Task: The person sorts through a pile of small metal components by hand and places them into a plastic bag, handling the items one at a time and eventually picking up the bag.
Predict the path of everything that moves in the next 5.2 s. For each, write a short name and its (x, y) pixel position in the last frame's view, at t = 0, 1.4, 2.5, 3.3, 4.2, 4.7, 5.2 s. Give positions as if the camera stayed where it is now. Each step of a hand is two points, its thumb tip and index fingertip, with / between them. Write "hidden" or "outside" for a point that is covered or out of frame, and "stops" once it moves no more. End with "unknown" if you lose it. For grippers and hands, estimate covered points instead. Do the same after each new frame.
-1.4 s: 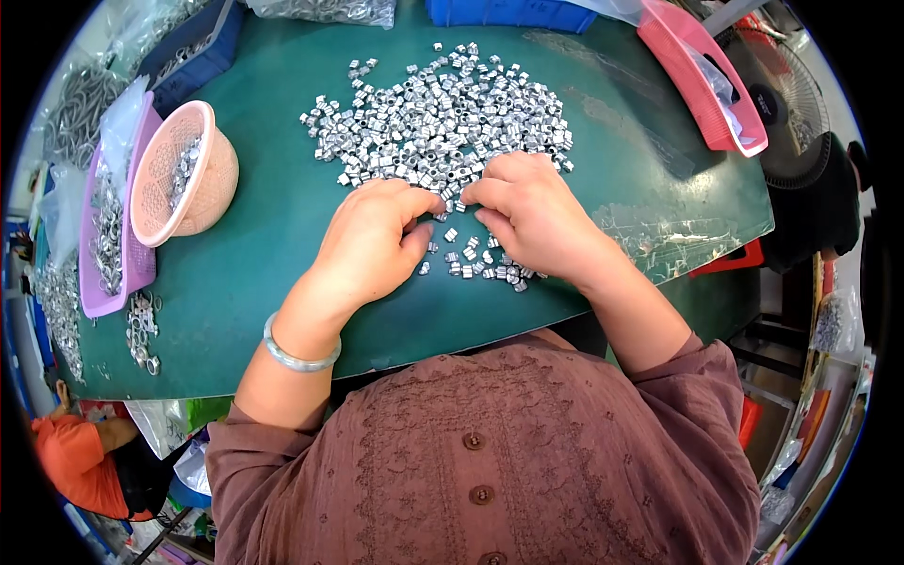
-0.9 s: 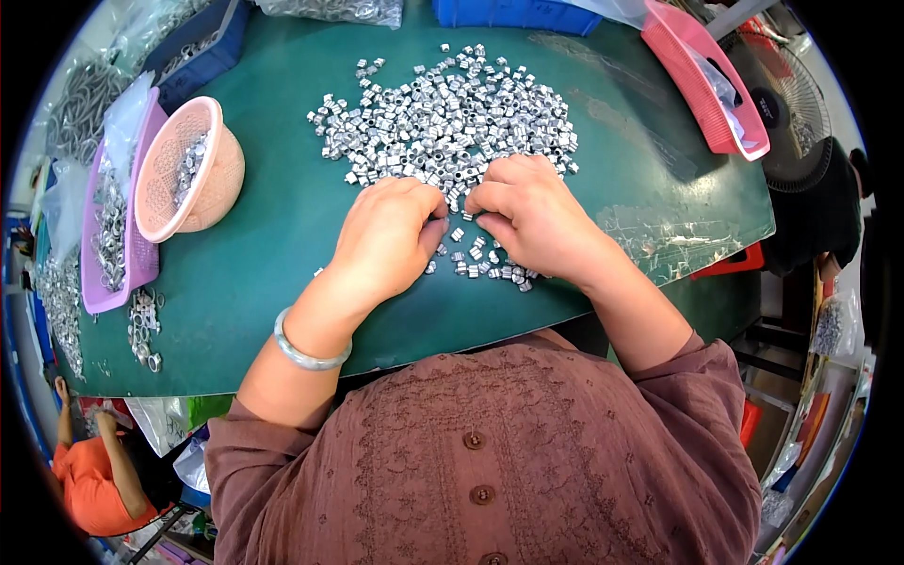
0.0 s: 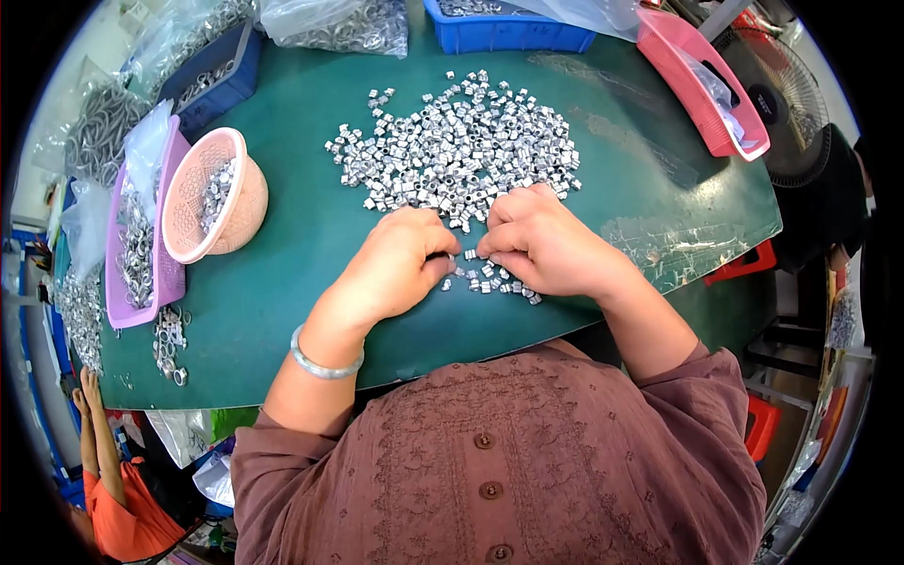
small silver metal component: hidden hidden hidden (489, 235) (474, 217) (464, 213) (461, 213)
left hand: (447, 258)/(455, 241) (447, 234)/(454, 224) (446, 239)/(454, 230) (452, 237)/(453, 227) (465, 217)/(468, 209) (452, 206)/(459, 200) (447, 207)/(459, 200)
right hand: (498, 252)/(486, 249) (497, 234)/(489, 241) (493, 246)/(490, 242) (500, 234)/(500, 231) (478, 213)/(474, 217) (472, 216)/(469, 213) (470, 224)/(474, 216)

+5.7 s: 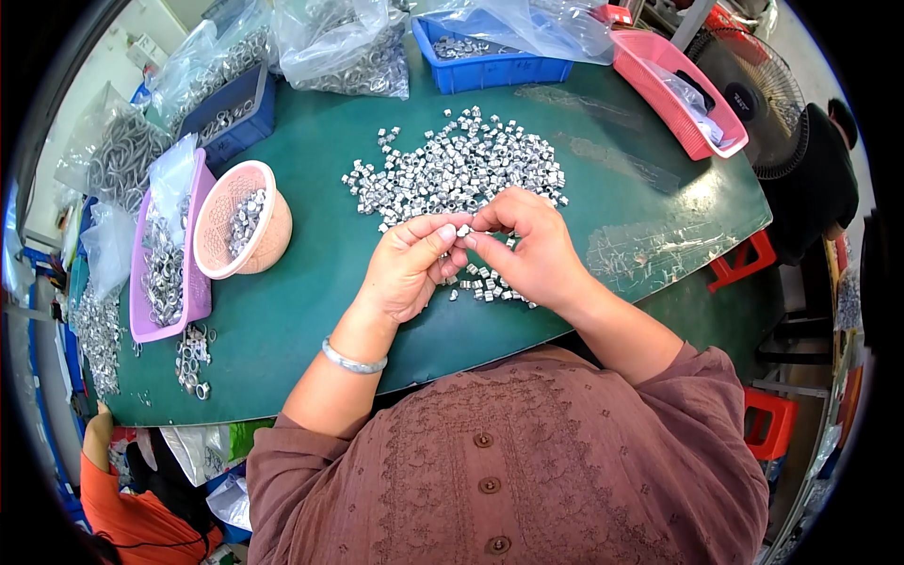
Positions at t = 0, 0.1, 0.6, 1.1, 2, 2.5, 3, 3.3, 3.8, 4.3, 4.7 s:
left hand: (444, 228)/(464, 216) (445, 226)/(464, 218) (444, 226)/(462, 224) (444, 226)/(462, 226) (441, 225)/(460, 226) stops

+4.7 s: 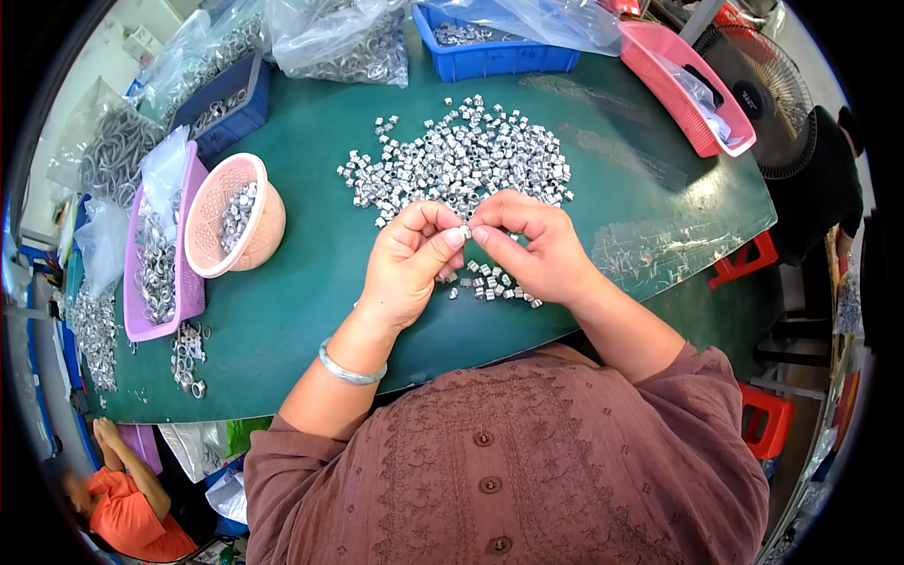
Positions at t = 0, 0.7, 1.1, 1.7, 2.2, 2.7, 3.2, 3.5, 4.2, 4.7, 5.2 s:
handful of silver metal components: (492, 284) (492, 284) (492, 284) (492, 284) (492, 284) (492, 284) (492, 284) (492, 284) (489, 278) (477, 281) (446, 298)
left hand: (458, 229)/(455, 225) (456, 228)/(453, 224) (459, 235)/(452, 226) (460, 237)/(451, 224) (466, 245)/(462, 220) (469, 244)/(467, 228) (468, 245)/(467, 230) (462, 238)/(464, 224) (449, 281)/(463, 264) (415, 346)/(388, 269) (459, 345)/(437, 252)
right hand: (478, 234)/(470, 230) (475, 241)/(467, 228) (477, 237)/(467, 223) (475, 241)/(466, 224) (480, 236)/(466, 223) (481, 236)/(470, 228) (481, 234)/(468, 230) (478, 231)/(471, 227) (511, 280)/(504, 259) (529, 318)/(521, 267) (477, 331)/(451, 279)

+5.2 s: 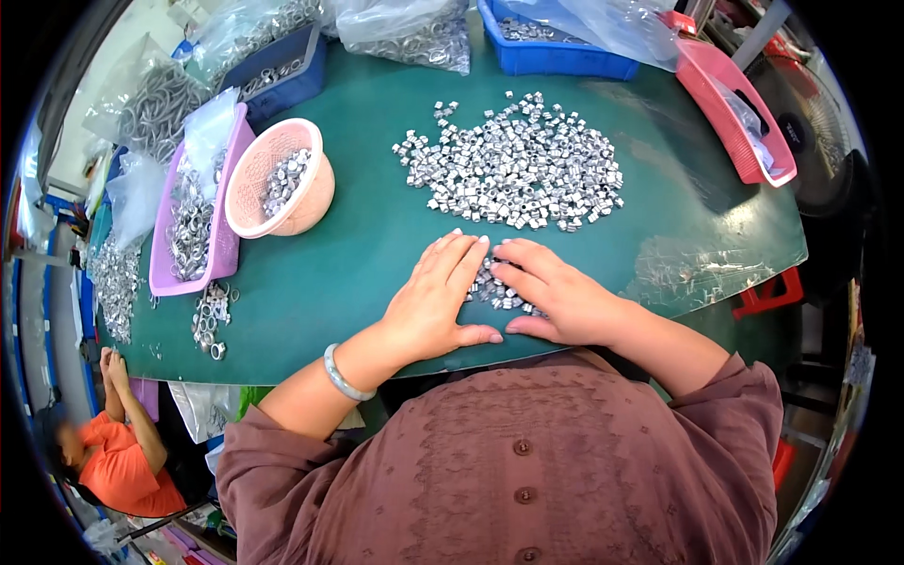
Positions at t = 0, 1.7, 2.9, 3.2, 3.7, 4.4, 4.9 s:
small clear plastic bag: hidden (186, 146) (220, 129) (156, 107) (119, 105) (300, 356) (331, 393)
handful of silver metal components: (494, 287) hidden (443, 285) (448, 282) (431, 285) (471, 250) (471, 250)
left hand: (494, 338)/(485, 242) (421, 250)/(426, 217) (213, 101)/(212, 100) (122, 80)/(123, 79) unknown
right hand: (513, 326)/(496, 270) (428, 311)/(414, 273) (432, 324)/(424, 301) (434, 315)/(425, 295) (426, 315)/(407, 257) (326, 326)/(342, 321) (332, 343)/(375, 343)

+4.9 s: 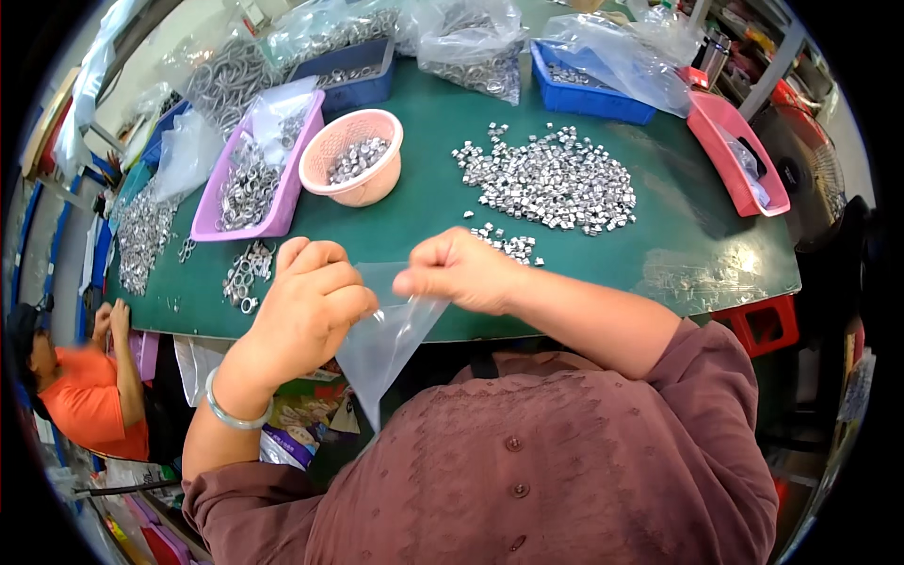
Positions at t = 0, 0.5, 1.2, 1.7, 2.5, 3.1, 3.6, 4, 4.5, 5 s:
small clear plastic bag: (381, 332) (359, 334) (391, 304) (403, 325) (396, 305) (399, 302) (386, 295) (364, 272) (341, 214) (359, 225)
handful of silver metal components: (508, 246) (482, 266) (482, 266) (483, 270) (423, 242) (419, 219) (391, 301) (375, 300) (363, 241) (364, 230)
left hand: (356, 308)/(369, 299) (343, 304)/(359, 296) (375, 262)/(388, 255) (393, 281)/(403, 273) (402, 267)/(409, 256) (402, 250)/(406, 237) (391, 245)/(391, 234) (341, 250)/(342, 237) (304, 222)/(307, 211) (337, 270)/(344, 260)
right hand: (393, 286)/(429, 294) (485, 324)/(459, 258) (470, 279)/(463, 263) (467, 273)/(467, 260) (391, 198)/(393, 207) (389, 198)/(391, 205) (364, 176)/(364, 214) (412, 201)/(410, 191) (450, 290)/(445, 270) (508, 324)/(492, 261)

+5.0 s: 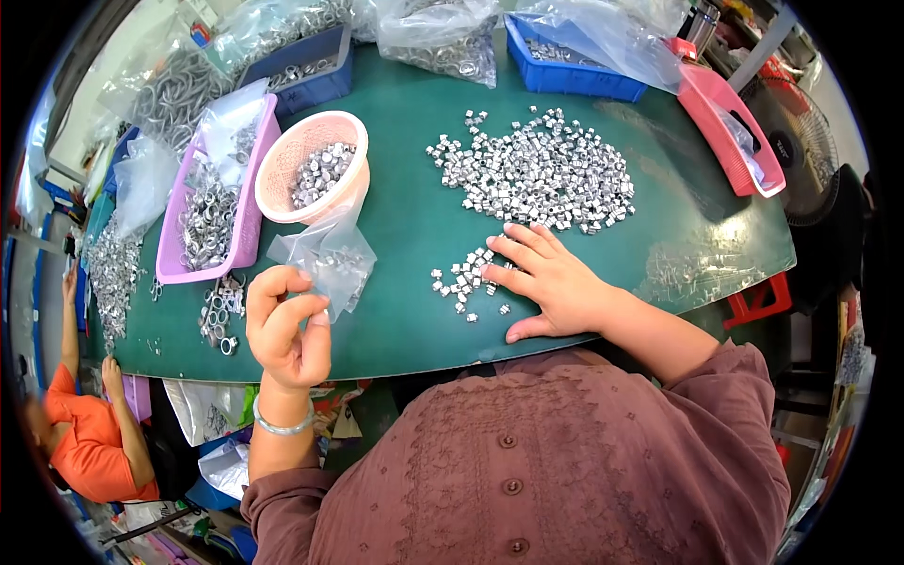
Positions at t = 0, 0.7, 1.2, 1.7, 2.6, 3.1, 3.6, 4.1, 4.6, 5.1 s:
peach round plastic basket: (314, 168) (314, 168) (314, 168) (314, 168) (319, 165) (347, 127) (396, 79) stops
small clear plastic bag: (329, 257) (332, 247) (345, 244) (335, 219) (339, 247) (333, 235) (287, 192) (361, 198) (393, 206) (393, 206)
handful of silver metal components: (336, 261) (348, 283) (357, 278) (359, 277) (362, 274) (353, 276) (303, 243) (359, 203) (351, 210) (351, 210)
handful of silver metal components: (477, 273) (471, 270) (468, 246) (335, 182) hidden hidden hidden hidden hidden hidden
left hand: (313, 312)/(318, 301) (322, 297)/(320, 260) (326, 256)/(326, 230) (352, 263)/(367, 243) (328, 274)/(340, 256) (328, 280)/(331, 263) (239, 182)/(249, 167) (325, 230)/(339, 208) (422, 312)/(435, 286) (483, 298)/(485, 276)
right hand: (506, 337)/(483, 272) (444, 281)/(445, 272) (438, 237)/(443, 233) (285, 136)/(287, 154) (316, 127)/(359, 125) (385, 108)/(380, 121) (447, 131)/(436, 111) (499, 281)/(469, 262) (496, 287)/(482, 277) (511, 279)/(492, 274)

